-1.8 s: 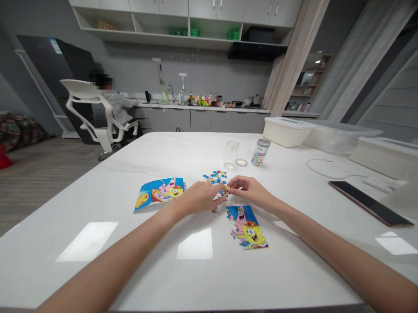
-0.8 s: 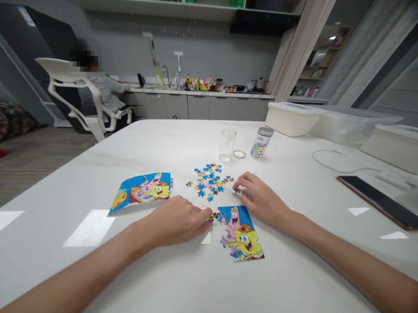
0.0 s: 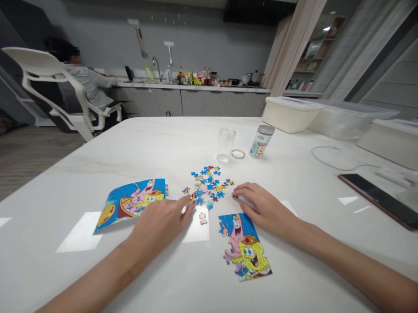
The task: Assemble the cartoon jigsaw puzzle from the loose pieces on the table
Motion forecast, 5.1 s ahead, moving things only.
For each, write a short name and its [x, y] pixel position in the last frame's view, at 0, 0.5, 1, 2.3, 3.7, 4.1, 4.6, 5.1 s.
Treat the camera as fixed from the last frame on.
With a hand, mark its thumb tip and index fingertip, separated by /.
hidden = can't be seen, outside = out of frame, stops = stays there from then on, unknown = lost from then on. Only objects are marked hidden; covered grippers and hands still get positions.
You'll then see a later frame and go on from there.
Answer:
dark red puzzle piece: [186, 190] [186, 190] hidden [203, 166] hidden hidden hidden hidden
pink and blue puzzle piece: hidden hidden hidden hidden hidden [197, 187] [206, 190] [222, 188]
left hand: [191, 206]/[187, 202] [183, 198]/[182, 192] [195, 191]/[195, 193] [204, 168]/[198, 171] [194, 186]/[192, 185] [197, 187]/[194, 189] [208, 194]/[206, 195] [229, 193]/[220, 196]

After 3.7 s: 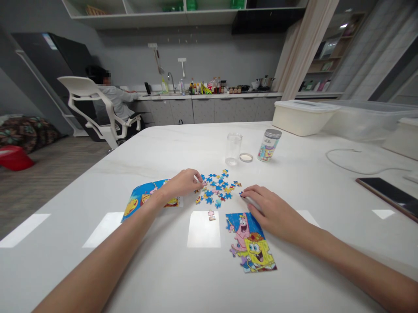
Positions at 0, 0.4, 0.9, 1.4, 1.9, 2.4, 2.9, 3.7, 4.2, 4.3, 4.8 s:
pink and blue puzzle piece: hidden [207, 187] [215, 190] [228, 187] [235, 205] [234, 209] [237, 214] [237, 218] stops
left hand: [204, 185]/[202, 185] [207, 187]/[204, 189] [216, 193]/[214, 194] [235, 191]/[227, 194] [246, 211]/[232, 211] [240, 211]/[232, 213] [242, 215]/[235, 218] [245, 228]/[234, 231] [237, 225]/[233, 233] [238, 224]/[233, 231] [237, 223]/[231, 226]
right hand: [251, 204]/[241, 199] [251, 204]/[241, 199] [251, 205]/[241, 199] [248, 198]/[242, 195] [238, 207]/[230, 204] [237, 206]/[230, 202] [238, 214]/[236, 210] [238, 214]/[233, 210] [238, 214]/[235, 211] [237, 214]/[235, 212] [238, 215]/[236, 215]

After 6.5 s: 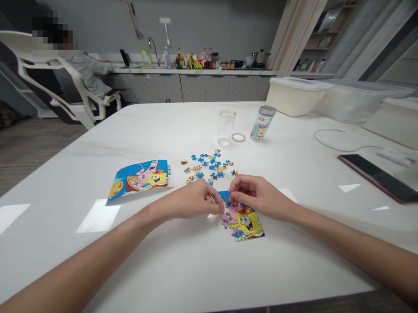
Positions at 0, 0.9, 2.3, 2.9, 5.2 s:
pink and blue puzzle piece: [231, 204] [228, 208] [225, 210] [226, 215] [221, 207]
left hand: [221, 212]/[223, 216] [226, 209]/[225, 211] [216, 236]/[210, 242] [216, 237]/[208, 242] unknown
right hand: [229, 198]/[232, 197] [227, 210]/[230, 204] [229, 207]/[223, 208] [238, 220]/[232, 229] [233, 188]/[231, 197]

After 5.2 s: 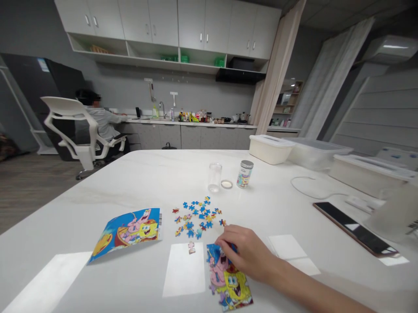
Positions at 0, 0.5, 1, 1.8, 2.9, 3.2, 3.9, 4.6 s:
right hand: [220, 240]/[219, 251] [221, 241]/[220, 252] [221, 240]/[221, 249] [205, 274]/[194, 241] [208, 240]/[203, 222] [211, 233]/[206, 222] [214, 229]/[208, 223] [216, 221]/[210, 214]

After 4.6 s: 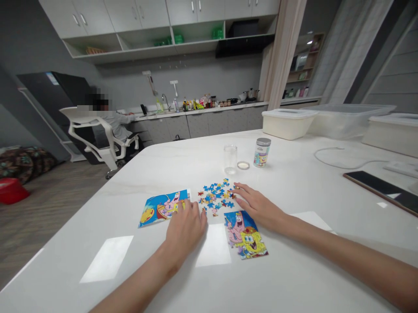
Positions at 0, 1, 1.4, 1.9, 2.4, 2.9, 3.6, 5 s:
left hand: [204, 214]/[201, 214] [225, 223]/[213, 208] [230, 224]/[219, 218] [232, 227]/[221, 208] [228, 221]/[219, 207] [224, 216]/[216, 207] [224, 217]/[218, 210] [225, 219]/[217, 218]
right hand: [238, 199]/[231, 193] [237, 202]/[229, 200] [237, 208]/[227, 206] [236, 210]/[224, 206] [237, 204]/[230, 199] [239, 200]/[231, 196] [243, 195]/[238, 193] [238, 191]/[240, 191]

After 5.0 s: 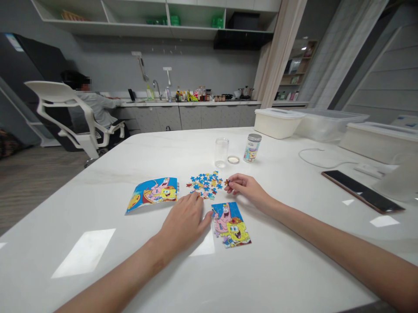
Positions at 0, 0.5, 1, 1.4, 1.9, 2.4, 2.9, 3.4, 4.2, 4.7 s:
blue and orange puzzle piece: [227, 183] [225, 183] [225, 185] [229, 185] [226, 185] [226, 186] [225, 189] [226, 186] [227, 191] [228, 192]
left hand: [212, 211]/[205, 210] [213, 212]/[206, 207] [211, 213]/[208, 202] [212, 213]/[210, 206] [212, 213]/[210, 200] [211, 210]/[204, 208] [209, 209]/[204, 207] [206, 209]/[204, 206] [207, 210]/[203, 208] [199, 204]/[202, 205]
right hand: [227, 184]/[228, 184] [226, 185]/[225, 183] [226, 189]/[227, 186] [225, 190]/[230, 185] [226, 184]/[225, 185] [226, 191]/[228, 185] [226, 192]/[229, 186] [227, 187]/[229, 184] [228, 194]/[225, 195] [231, 191]/[227, 192]

